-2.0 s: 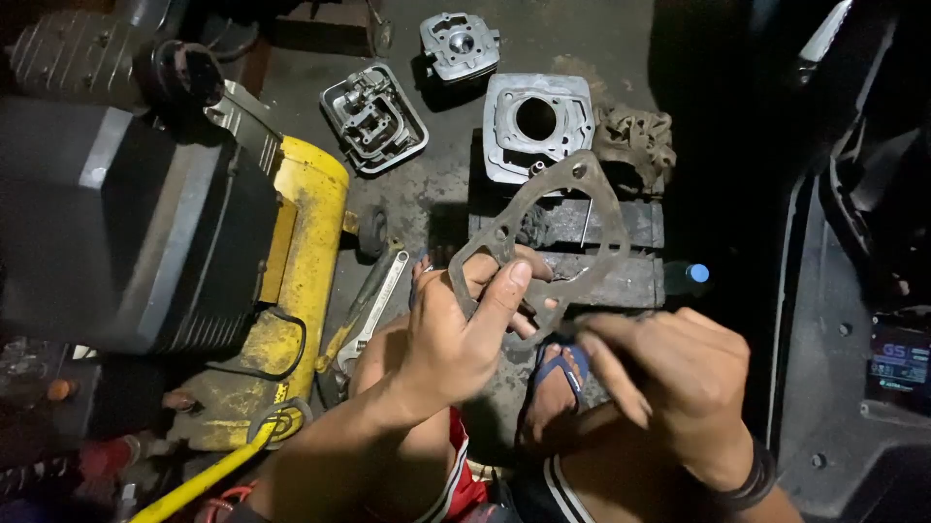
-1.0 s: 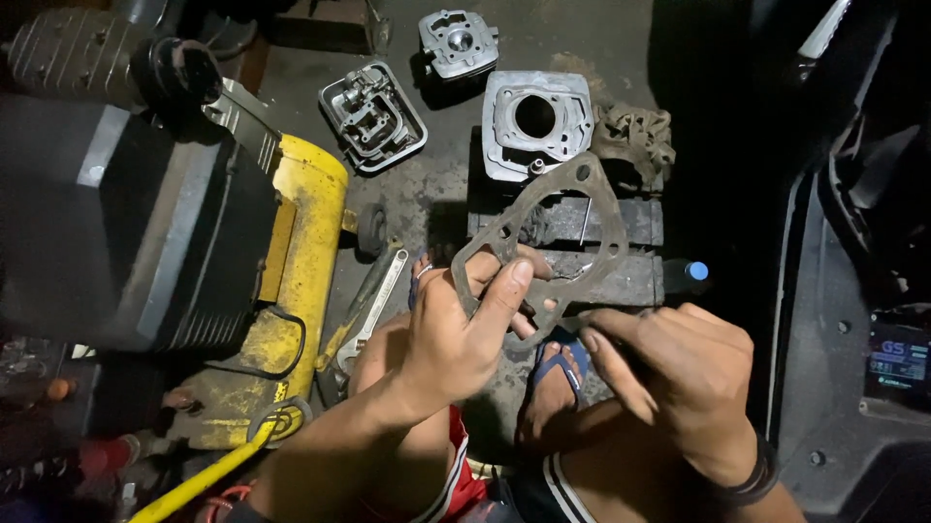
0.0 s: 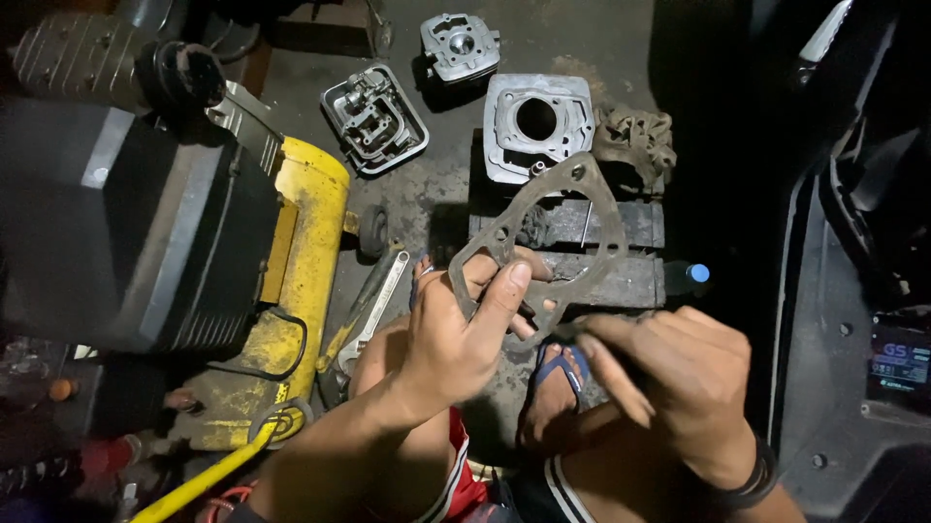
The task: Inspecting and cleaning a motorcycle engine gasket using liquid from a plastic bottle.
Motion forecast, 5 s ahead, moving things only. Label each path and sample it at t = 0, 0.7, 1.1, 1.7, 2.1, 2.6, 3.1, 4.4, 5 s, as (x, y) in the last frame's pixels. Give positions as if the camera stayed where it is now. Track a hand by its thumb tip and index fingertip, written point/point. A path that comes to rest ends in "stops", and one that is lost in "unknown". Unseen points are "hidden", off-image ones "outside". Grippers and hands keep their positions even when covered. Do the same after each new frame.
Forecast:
thin metal scraper blade: (569, 331) (575, 324) (586, 311) (612, 324) (621, 333) (622, 334) (623, 336) (561, 341) (564, 336)
left hand: (523, 277)/(542, 272) (520, 277)/(542, 276) (522, 276)/(544, 272) (531, 292)/(542, 259) (526, 291)/(552, 251) (527, 292)/(551, 251) (522, 284)/(547, 235) (525, 280)/(538, 217) (524, 286)/(539, 229)
right hand: (587, 333)/(588, 322) (592, 328)/(593, 322) (605, 311)/(610, 303) (626, 332)/(624, 309) (638, 325)/(634, 324) (611, 334)/(647, 377) (622, 356)/(612, 310) (558, 354)/(582, 342) (564, 352)/(585, 336)

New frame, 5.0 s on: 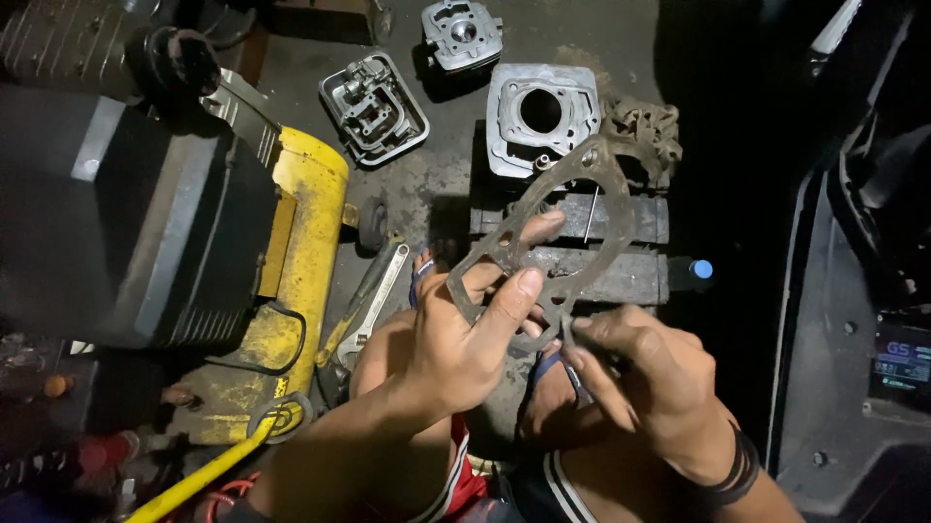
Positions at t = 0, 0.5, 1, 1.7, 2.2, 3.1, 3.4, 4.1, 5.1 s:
grey metal engine gasket: (545, 245) (538, 235) (539, 237) (539, 240) (541, 248) (539, 239) (535, 233) (528, 227) (528, 230)
thin metal scraper blade: (569, 333) (566, 333) (574, 322) (578, 318) (581, 317) (565, 333) (549, 343) (555, 333) (549, 340)
left hand: (530, 283)/(546, 224) (523, 281)/(548, 268) (525, 285)/(547, 293) (525, 292)/(548, 257) (528, 294)/(546, 238) (525, 290)/(541, 298) (522, 280)/(540, 235) (518, 280)/(536, 286) (518, 281)/(536, 290)
right hand: (568, 349)/(591, 333) (565, 349)/(588, 334) (576, 338)/(597, 321) (578, 340)/(603, 320) (580, 336)/(606, 317) (565, 356)/(579, 341) (550, 362)/(565, 344) (555, 356)/(566, 334) (551, 358)/(565, 345)

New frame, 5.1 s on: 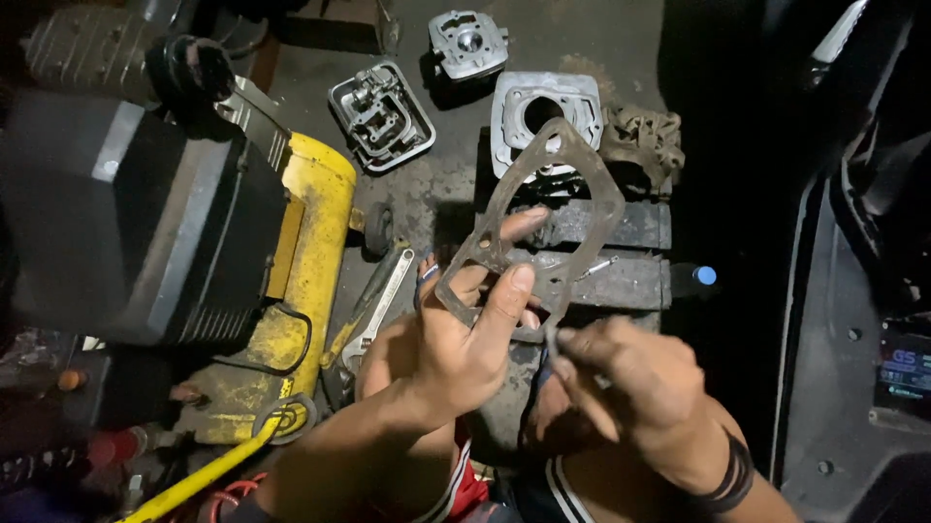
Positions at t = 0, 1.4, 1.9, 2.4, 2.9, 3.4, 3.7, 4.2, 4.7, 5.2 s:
grey metal engine gasket: (532, 232) (531, 234) (535, 236) (534, 234) (520, 209) (513, 206) (541, 227) (559, 228) (590, 224) (598, 223)
thin metal scraper blade: (553, 341) (558, 345) (557, 346) (565, 340) (571, 335) (596, 344) (617, 331) (652, 308) (689, 284) (698, 284)
left hand: (522, 282)/(540, 291) (523, 284)/(538, 292) (522, 289)/(536, 306) (521, 281)/(537, 234) (512, 255)/(523, 197) (508, 262)/(520, 274) (542, 285)/(564, 269) (562, 313)/(569, 226) (560, 324)/(576, 304) (575, 326)/(587, 315)
right hand: (555, 360)/(568, 347) (562, 363)/(576, 356) (561, 359)/(572, 348) (621, 298)/(631, 285) (577, 347)/(579, 271) (593, 358)/(590, 295) (590, 320)/(589, 313) (613, 314)/(613, 308) (656, 298)/(653, 298) (663, 299)/(659, 292)

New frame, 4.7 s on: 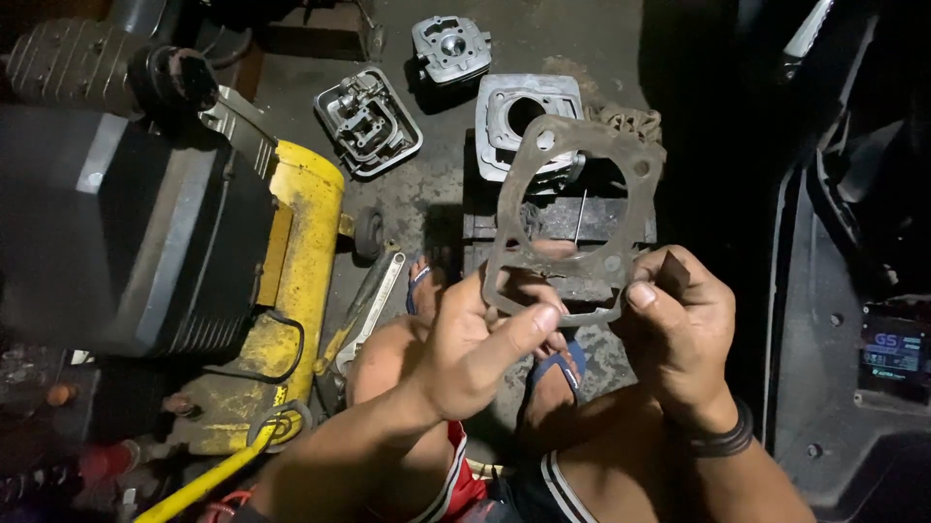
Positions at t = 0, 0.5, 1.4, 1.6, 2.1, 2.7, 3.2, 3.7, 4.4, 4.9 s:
grey metal engine gasket: (572, 221) (579, 220) (576, 233) (571, 235) (573, 235) (567, 218) (507, 226) (497, 221) (444, 208) (436, 219)
thin metal scraper blade: (671, 276) (679, 276) (684, 254) (676, 254) (683, 258) hidden hidden (587, 300) hidden hidden
left hand: (545, 320)/(560, 300) (560, 321)/(572, 311) (551, 325)/(571, 312) (549, 325)/(575, 312) (552, 325)/(574, 312) (571, 324)/(589, 311) (556, 308)/(557, 308) (544, 307)/(544, 309) (494, 285)/(499, 290) (497, 304)/(498, 307)
right hand: (639, 292)/(637, 291) (646, 292)/(642, 286) (667, 276)/(646, 277) (660, 274)/(640, 279) (662, 273)/(650, 272) (631, 294)/(623, 290) (658, 285)/(620, 289) (612, 300)/(584, 282) (612, 262)/(615, 258) (593, 243)/(595, 235)

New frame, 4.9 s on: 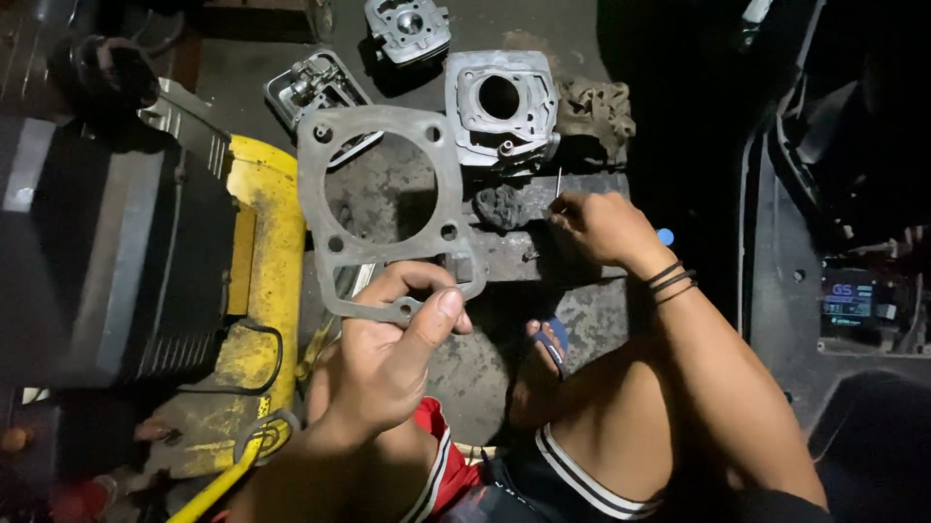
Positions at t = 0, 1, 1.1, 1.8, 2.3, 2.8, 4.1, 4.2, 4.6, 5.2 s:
grey metal engine gasket: (387, 214) (461, 204) (517, 245) (534, 201) (515, 210) (518, 194) (555, 210) (556, 207) (553, 209) (548, 223)
plastic bottle with blue cap: (658, 241) (604, 223) (601, 232) (618, 260) (683, 168) outside (767, 276) (775, 273) (770, 277) (756, 300)
left hand: (459, 298)/(462, 300) (524, 280)/(523, 271) (557, 290)/(541, 274) (524, 269)/(525, 239) (517, 246)/(531, 217) (528, 223)/(540, 202) (558, 260)/(571, 229) (557, 258)/(572, 225) (560, 259)/(571, 231) (559, 280)/(563, 246)
right hand: (558, 222)/(559, 213) (606, 219)/(618, 192) (614, 234)/(611, 213) (630, 265)/(632, 258) (685, 160)/(666, 206) (718, 119)/(703, 96) (680, 278)/(765, 231) (688, 285)/(796, 241) (685, 283)/(800, 241) (672, 283)/(764, 258)

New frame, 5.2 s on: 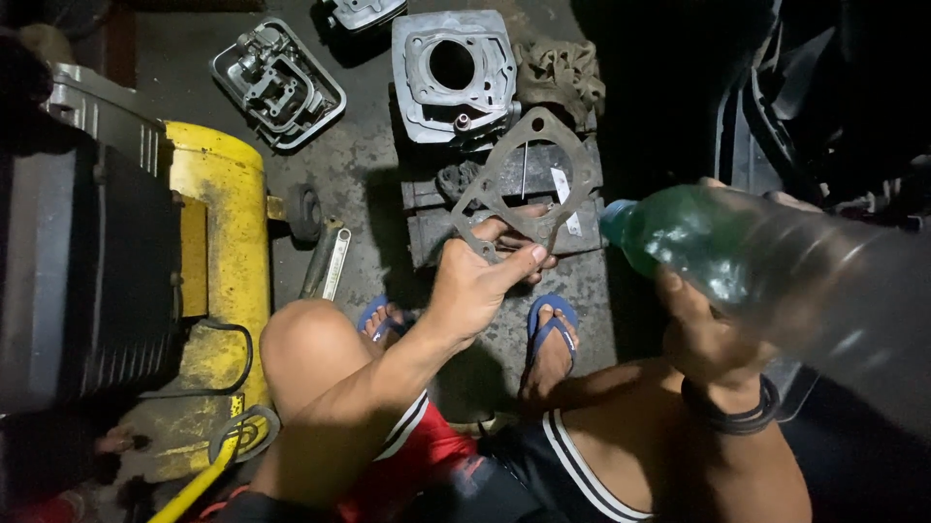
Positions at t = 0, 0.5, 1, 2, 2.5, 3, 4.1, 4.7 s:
grey metal engine gasket: (527, 190) (530, 190) (537, 191) (504, 178) (501, 176) (501, 176) (499, 178) (513, 179)
plastic bottle with blue cap: (786, 276) (765, 280) (763, 287) (768, 293) (765, 299) (768, 307) (772, 301) (768, 249)
left hand: (541, 254)/(545, 216) (539, 264)/(546, 234) (537, 260)/(548, 247) (536, 255)/(540, 242) (526, 258)/(541, 250) (522, 258)/(545, 239) (530, 256)/(550, 244) (532, 250)/(556, 246)
right hand: (668, 252)/(779, 219) (651, 277)/(784, 223) (636, 282)/(757, 221) (658, 288)/(775, 237) (662, 289)/(781, 232) (665, 286)/(722, 230) (658, 286)/(779, 231) (676, 273)/(775, 210)

